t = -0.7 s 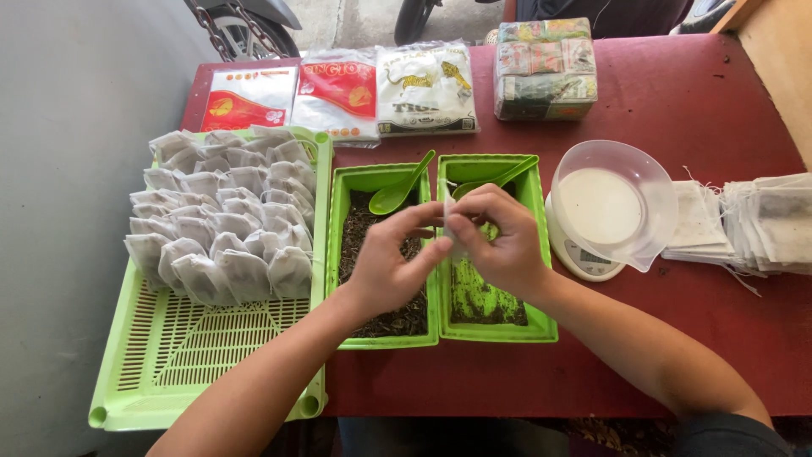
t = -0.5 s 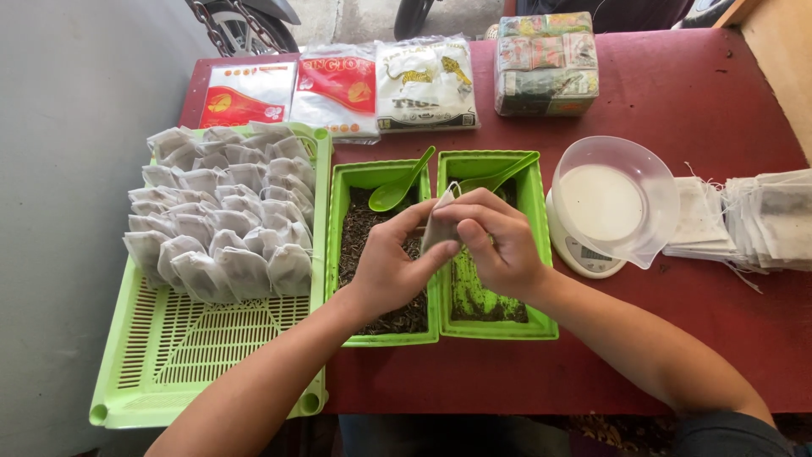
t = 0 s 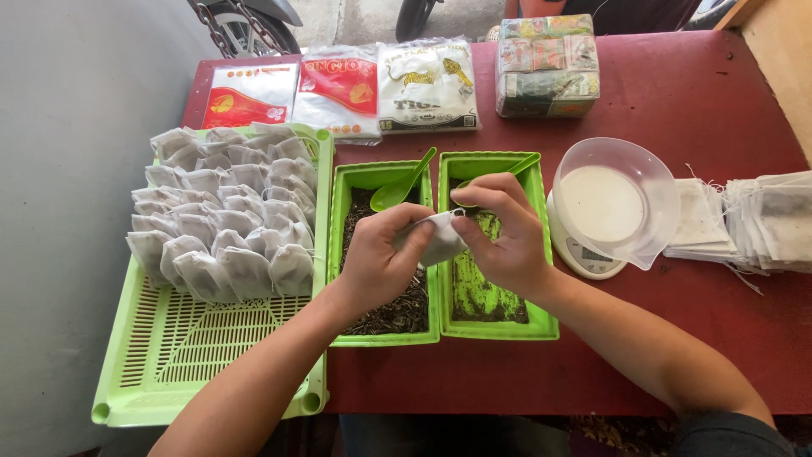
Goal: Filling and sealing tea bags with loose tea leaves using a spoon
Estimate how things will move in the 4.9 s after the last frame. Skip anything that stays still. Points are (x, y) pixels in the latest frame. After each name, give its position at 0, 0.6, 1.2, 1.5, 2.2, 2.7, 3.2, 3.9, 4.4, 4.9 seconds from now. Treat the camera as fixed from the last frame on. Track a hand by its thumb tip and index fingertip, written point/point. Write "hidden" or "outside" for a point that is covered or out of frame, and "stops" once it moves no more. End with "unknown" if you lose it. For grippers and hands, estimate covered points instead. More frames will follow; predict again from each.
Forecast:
filled white drawstring tea bag: (439, 239) (429, 239) (423, 239) (421, 232) (499, 192) (592, 171) (624, 165) (596, 169) (590, 177) (588, 175)
left hand: (429, 221)/(441, 221) (442, 226)/(443, 224) (430, 214)/(434, 215) (429, 209)/(428, 210) (521, 173)/(521, 173) (630, 140)/(632, 139) (683, 141)/(671, 91) (593, 157)/(599, 140) (590, 167)/(594, 148) (582, 161)/(594, 139)
right hand: (459, 215)/(453, 190) (448, 216)/(447, 220) (466, 199)/(462, 204) (473, 193)/(469, 197) (594, 150)/(586, 161) (681, 129)/(666, 130) (650, 148)/(649, 144) (633, 155)/(629, 160) (631, 160)/(623, 164) (623, 151)/(624, 138)

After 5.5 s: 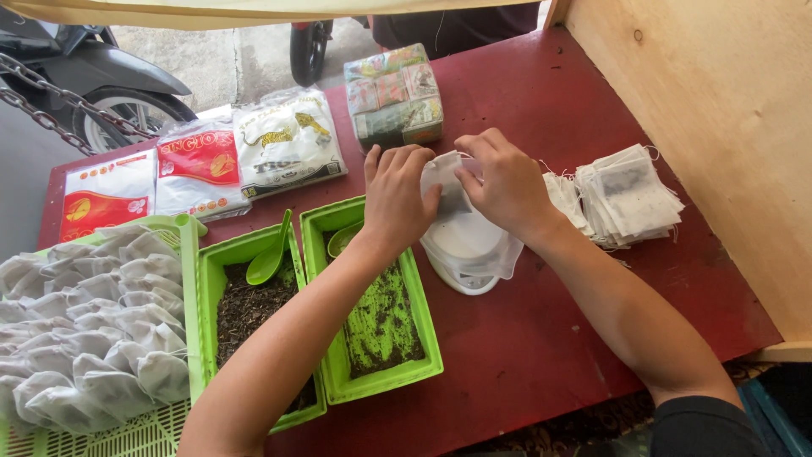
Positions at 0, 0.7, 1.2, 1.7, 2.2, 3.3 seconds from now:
left hand: (437, 189)/(432, 157) (431, 219)/(434, 182) (362, 257)/(370, 243) (337, 293)/(338, 259) (341, 303)/(345, 274) (336, 298)/(340, 274)
right hand: (459, 172)/(460, 146) (433, 194)/(437, 189) (371, 249)/(374, 246) (342, 289)/(340, 278) (348, 297)/(346, 289) (353, 310)/(341, 286)

